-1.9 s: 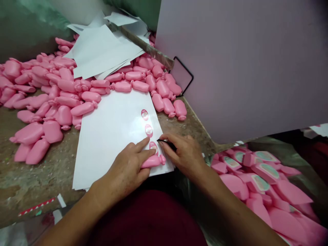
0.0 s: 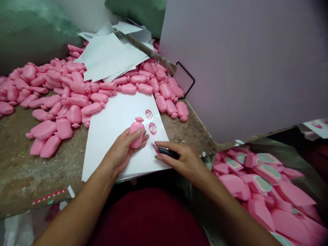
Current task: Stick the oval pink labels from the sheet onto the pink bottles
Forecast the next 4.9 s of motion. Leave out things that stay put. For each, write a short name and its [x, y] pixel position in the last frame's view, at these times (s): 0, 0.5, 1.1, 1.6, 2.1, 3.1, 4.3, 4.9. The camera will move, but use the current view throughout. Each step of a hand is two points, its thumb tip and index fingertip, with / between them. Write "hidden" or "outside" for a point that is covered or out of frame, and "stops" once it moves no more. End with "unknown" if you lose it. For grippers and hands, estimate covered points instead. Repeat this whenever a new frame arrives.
black craft knife: [167, 152] [177, 144] [155, 150] [155, 147] [155, 146] [155, 146] [154, 147] [153, 143]
small pink bottle: [136, 134] [136, 147] [133, 159] [134, 157] [135, 156] [136, 154] [139, 161] [124, 167]
oval pink label: [156, 148] [162, 151] [140, 164] [139, 160] [139, 159] [140, 157] [140, 165] [125, 168]
left hand: [142, 129]/[143, 128] [145, 145]/[143, 139] [120, 140]/[140, 142] [121, 140]/[140, 140] [123, 141]/[139, 139] [139, 150]/[141, 140] [152, 185]/[147, 148] [127, 183]/[130, 155]
right hand: [158, 155]/[154, 145] [160, 148]/[163, 143] [142, 154]/[145, 139] [141, 151]/[146, 137] [141, 150]/[146, 137] [142, 149]/[143, 138] [137, 155]/[147, 151] [139, 147]/[148, 149]

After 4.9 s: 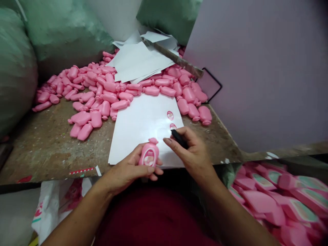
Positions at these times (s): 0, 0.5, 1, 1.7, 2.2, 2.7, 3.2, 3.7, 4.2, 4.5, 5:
black craft knife: [179, 138] [182, 129] [190, 128] [186, 127] [185, 125] [197, 136] [188, 134] [176, 140] [176, 138] stops
small pink bottle: [85, 131] [85, 131] [82, 132] [174, 137] [174, 137] [160, 117] [158, 137] [157, 145] stops
oval pink label: [173, 127] [173, 127] [173, 127] [173, 127] [173, 127] [178, 130] [175, 142] [161, 150] stops
left hand: [153, 168]/[153, 147] [81, 139]/[83, 136] [92, 129]/[86, 129] [172, 140]/[179, 139] [172, 140]/[178, 139] [167, 118]/[164, 120] [169, 137]/[164, 132] [149, 126]/[165, 132] [152, 126]/[165, 133] stops
right hand: [165, 139]/[173, 143] [178, 132]/[176, 134] [187, 126]/[181, 128] [184, 125]/[179, 126] [182, 124]/[178, 125] [184, 139]/[179, 132] [175, 136]/[180, 127] [165, 142]/[168, 133] [166, 140]/[169, 130] stops

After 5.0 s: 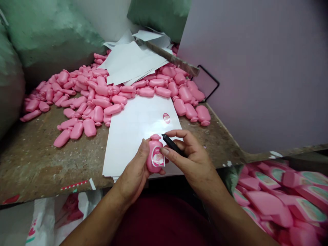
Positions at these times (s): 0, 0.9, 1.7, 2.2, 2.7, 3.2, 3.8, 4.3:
black craft knife: [173, 145] [173, 145] [172, 144] [172, 144] [171, 146] [172, 152] [178, 128] [179, 118]
small pink bottle: [155, 154] [154, 154] [154, 153] [155, 154] [153, 153] [154, 156] [116, 175] hidden
oval pink label: [158, 157] [158, 157] [157, 155] [157, 157] [156, 156] [156, 158] [118, 175] hidden
left hand: [145, 136]/[163, 138] [146, 134]/[161, 139] [144, 135]/[160, 139] [151, 139]/[162, 140] [163, 158]/[159, 139] [170, 178]/[162, 141] [128, 170]/[133, 155] unknown
right hand: [161, 147]/[165, 137] [161, 148]/[166, 134] [161, 146]/[166, 133] [161, 147]/[165, 134] [163, 147]/[162, 137] [156, 159]/[165, 149] [177, 128]/[175, 132] [178, 117]/[175, 117]

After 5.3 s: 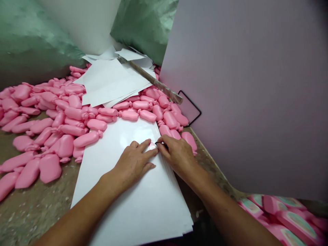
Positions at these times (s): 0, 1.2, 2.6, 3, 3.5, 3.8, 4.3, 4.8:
black craft knife: [161, 143] [160, 159] [159, 159] [163, 160] [163, 160] [161, 159] [164, 160] [166, 152]
left hand: [152, 162]/[157, 151] [148, 177]/[153, 165] stops
right hand: [160, 143]/[157, 145] [162, 159]/[157, 160] [161, 158]/[154, 157] [163, 159]/[158, 160] [162, 158]/[158, 159] [162, 159]/[153, 156] [163, 161]/[157, 159] [165, 152]/[158, 147]

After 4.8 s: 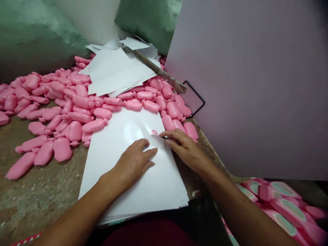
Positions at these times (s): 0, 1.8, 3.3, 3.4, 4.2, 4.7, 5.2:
black craft knife: [168, 139] [150, 213] [142, 210] [141, 210] [141, 205] [140, 206] [140, 209]
small pink bottle: [44, 152] [13, 180] [115, 222] [115, 222] [115, 225] [116, 223] [118, 218]
oval pink label: [155, 134] [134, 217] [123, 224] [122, 224] [124, 219] stops
left hand: [150, 160]/[155, 153] [51, 171]/[52, 157] [99, 201]/[123, 187] [99, 201]/[123, 187] [102, 207]/[123, 188] [104, 203]/[123, 186] [106, 196]/[125, 183]
right hand: [167, 139]/[161, 135] [127, 224]/[137, 214] [120, 218]/[130, 192] [120, 218]/[130, 190] [122, 213]/[129, 186] [121, 216]/[129, 187] [120, 220]/[129, 191]

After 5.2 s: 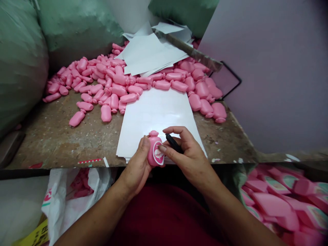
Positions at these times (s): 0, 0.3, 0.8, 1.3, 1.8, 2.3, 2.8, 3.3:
black craft knife: [174, 143] [174, 143] [173, 143] [171, 145] [172, 143] [170, 148] [177, 147] [181, 132]
small pink bottle: [155, 149] [155, 149] [155, 149] [155, 149] [156, 147] [157, 146] [157, 151] [131, 154]
oval pink label: [159, 153] [158, 153] [158, 153] [158, 154] [160, 151] [160, 149] [158, 155] [129, 157]
left hand: [146, 134]/[158, 133] [147, 134]/[159, 134] [148, 135]/[159, 135] [150, 138]/[159, 134] [160, 143]/[160, 132] [168, 159]/[162, 134] [165, 151]/[163, 140] [138, 167]/[135, 145]
right hand: [159, 145]/[164, 134] [158, 146]/[163, 134] [158, 145]/[162, 134] [158, 145]/[160, 135] [160, 143]/[162, 134] [165, 146]/[160, 129] [159, 151]/[164, 140] [166, 132]/[170, 133]

